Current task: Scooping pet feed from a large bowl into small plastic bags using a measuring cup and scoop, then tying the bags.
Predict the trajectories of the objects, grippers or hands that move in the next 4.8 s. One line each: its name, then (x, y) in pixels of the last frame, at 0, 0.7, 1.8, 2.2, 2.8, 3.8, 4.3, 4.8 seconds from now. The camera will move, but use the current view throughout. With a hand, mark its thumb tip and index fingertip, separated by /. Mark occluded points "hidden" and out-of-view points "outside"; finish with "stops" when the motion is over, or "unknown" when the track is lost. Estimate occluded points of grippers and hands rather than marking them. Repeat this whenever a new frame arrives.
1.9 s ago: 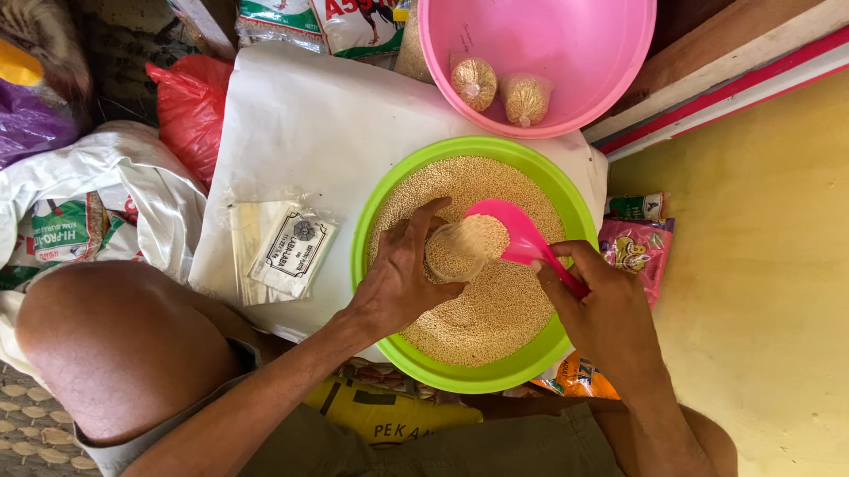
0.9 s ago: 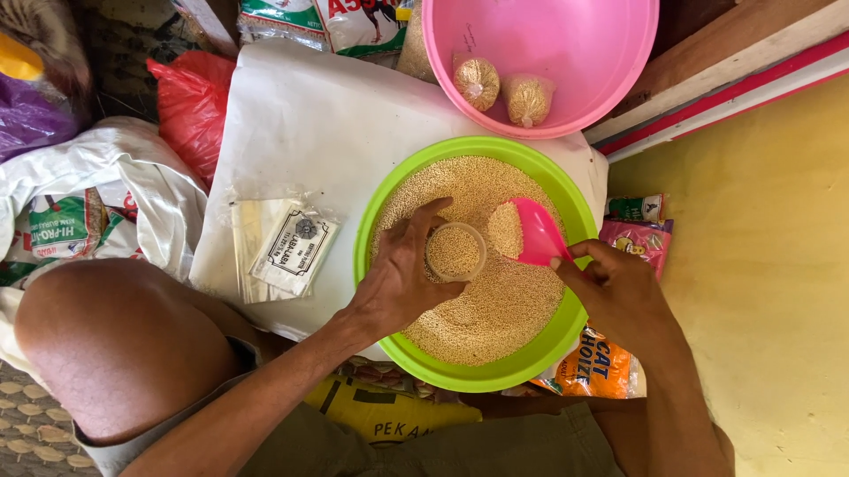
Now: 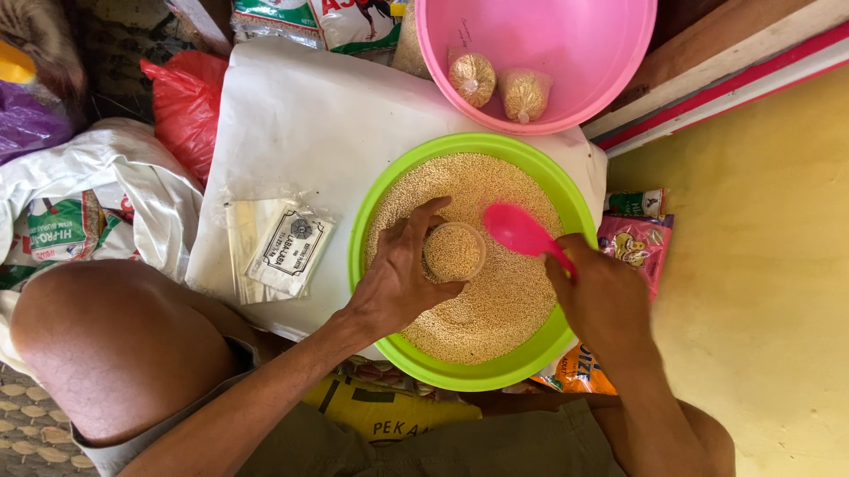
pink plastic scoop: (528, 235) (525, 235) (532, 242) (512, 244) (488, 265) (491, 257) (482, 257) (532, 271)
clear measuring cup: (454, 252) (452, 256) (452, 254) (451, 257) (437, 256) (436, 259) (435, 258) (443, 236)
left hand: (457, 281)/(446, 196) (456, 283)/(446, 196) (455, 286)/(448, 214) (459, 281)/(448, 193) (452, 288)/(445, 198) (455, 293)/(442, 195) (453, 295)/(444, 197) (453, 273)/(432, 180)
right hand: (551, 259)/(558, 252) (552, 268)/(546, 259) (556, 270)/(557, 266) (542, 278)/(537, 260) (521, 297)/(530, 274) (520, 294)/(524, 277) (506, 291)/(514, 277) (562, 302)/(567, 285)

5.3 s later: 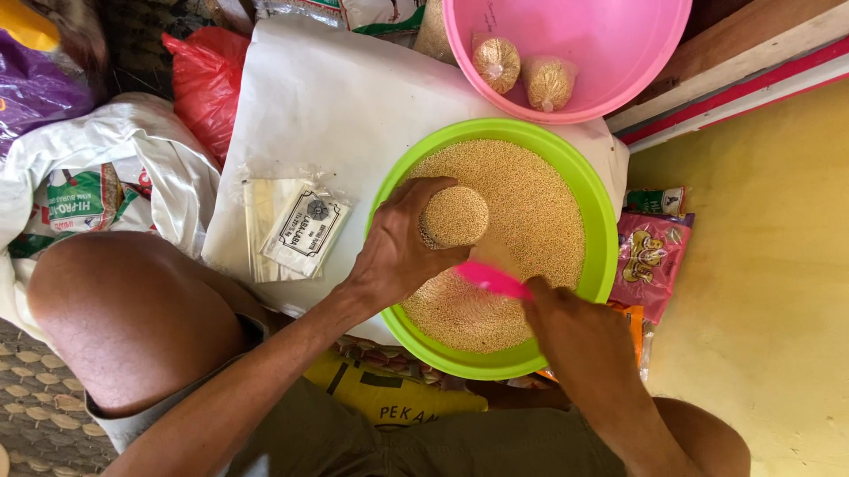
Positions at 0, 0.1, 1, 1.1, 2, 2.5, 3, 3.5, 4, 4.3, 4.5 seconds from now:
pink plastic scoop: (500, 281) (517, 269) (516, 312) (520, 304) (537, 271) (531, 274) (500, 281) stops
clear measuring cup: (455, 217) (455, 218) (453, 223) (456, 227) (474, 273) stops
labelled pack of plastic bags: (305, 229) (305, 229) (305, 229) (305, 229) (305, 229) (305, 229) (305, 229) (314, 236) (312, 244) (324, 278) (355, 303)
left hand: (462, 255)/(457, 183) (462, 255)/(457, 185) (462, 260)/(458, 188) (467, 263)/(460, 191) (465, 299)/(482, 241) (466, 305)/(481, 243) (433, 218)/(441, 192) (326, 214)/(298, 197) (338, 224)/(308, 192) (353, 268)/(351, 214) (385, 299)/(386, 233)
right hand: (531, 303)/(546, 301) (549, 295)/(565, 288) (557, 331)/(559, 315) (554, 319)/(562, 308) (559, 295)/(562, 286) (552, 295)/(557, 284) (552, 280)/(572, 255) (546, 268)/(562, 235) (528, 268)/(541, 230) (462, 294)/(460, 246) (417, 281)/(413, 258)

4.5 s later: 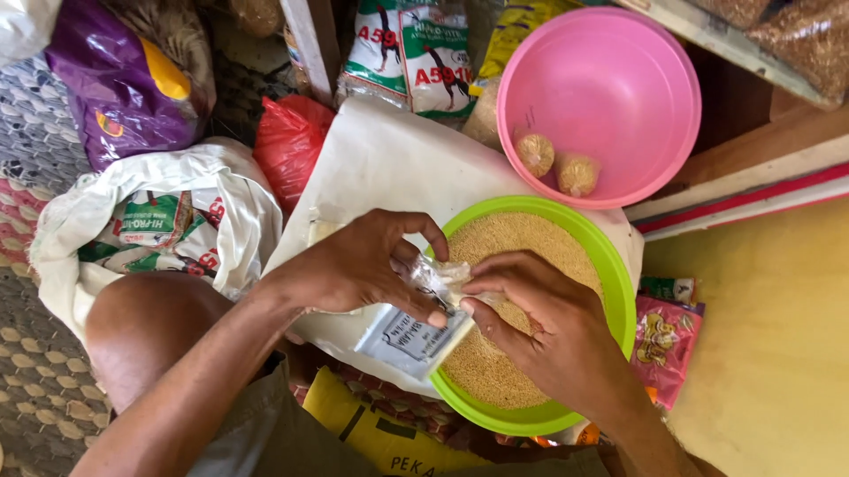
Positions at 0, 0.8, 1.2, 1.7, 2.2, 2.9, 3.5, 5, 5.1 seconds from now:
labelled pack of plastic bags: (418, 325) (426, 321) (429, 324) (436, 320) (447, 324) (432, 319) (436, 316) (355, 276) (362, 273)
single clear plastic bag: hidden hidden hidden hidden hidden (505, 262) (530, 256) (559, 339) (542, 336)
left hand: (438, 327)/(441, 273) (455, 317)/(453, 295) (457, 315)/(467, 288) (460, 309)/(471, 285) (484, 295)/(486, 296) (459, 313)/(478, 287) (452, 330)/(476, 274) (375, 289)/(368, 252) (366, 288)/(366, 251)
right hand: (468, 315)/(469, 294) (480, 308)/(477, 294) (486, 306)/(481, 280) (496, 285)/(489, 273) (513, 266)/(505, 271) (533, 242)/(521, 251) (588, 233)/(575, 237) (572, 224)/(560, 225) (529, 239)/(520, 241)

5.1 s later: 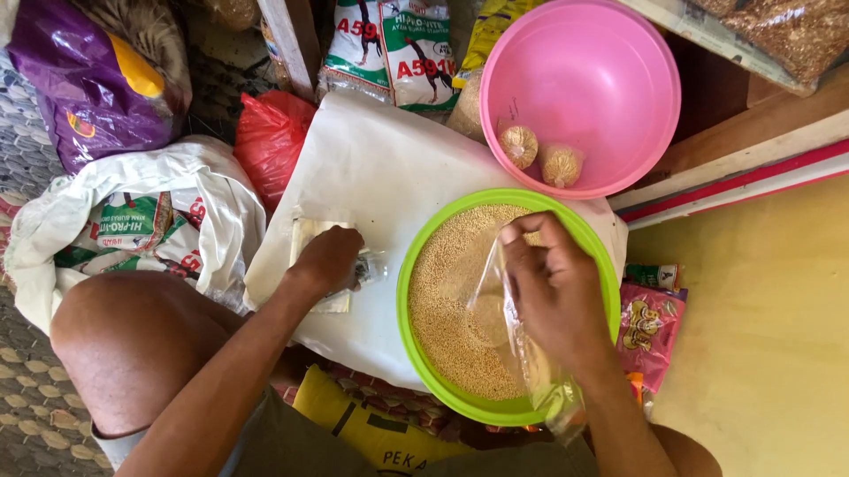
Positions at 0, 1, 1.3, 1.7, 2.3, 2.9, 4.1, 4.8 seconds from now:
single clear plastic bag: (528, 331) (445, 352) (435, 350) (448, 330) (472, 260) (480, 253) (481, 254) (471, 259)
left hand: (353, 285)/(353, 248) (453, 286)/(451, 286) (462, 288)/(430, 299) (458, 289)/(466, 292) (471, 293)/(471, 298) (479, 285)/(473, 262) (468, 264)/(465, 266) (451, 267)/(448, 261)
right hand: (513, 234)/(504, 237) (480, 295)/(487, 241) (486, 307)/(477, 302) (474, 317)/(472, 317) (456, 313)/(491, 319) (507, 255)/(501, 257) (505, 262)/(516, 257) (482, 279)/(493, 274)

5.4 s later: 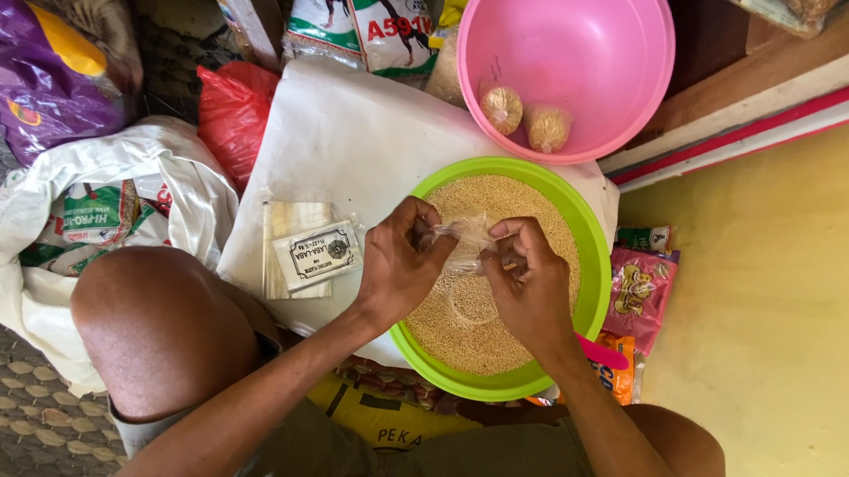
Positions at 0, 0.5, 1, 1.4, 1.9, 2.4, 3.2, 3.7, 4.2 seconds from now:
clear measuring cup: (472, 298) (477, 299) (482, 287) (491, 278) (494, 277) stops
single clear plastic bag: (463, 242) (458, 217) (460, 219) (472, 218) (474, 223) (475, 229) stops
left hand: (442, 238)/(439, 232) (450, 224)/(438, 208) (450, 219)/(445, 215) (462, 239)/(467, 232) (474, 253)/(477, 247) (474, 254)/(465, 253) (478, 253)/(468, 254) (477, 247)/(466, 249) (475, 246)/(467, 248)
right hand: (487, 253)/(493, 236) (489, 331)/(475, 265) (477, 331)/(486, 259) (482, 317)/(511, 241) (480, 315)/(498, 242) (478, 312)/(503, 248) (486, 307)/(507, 244) stops

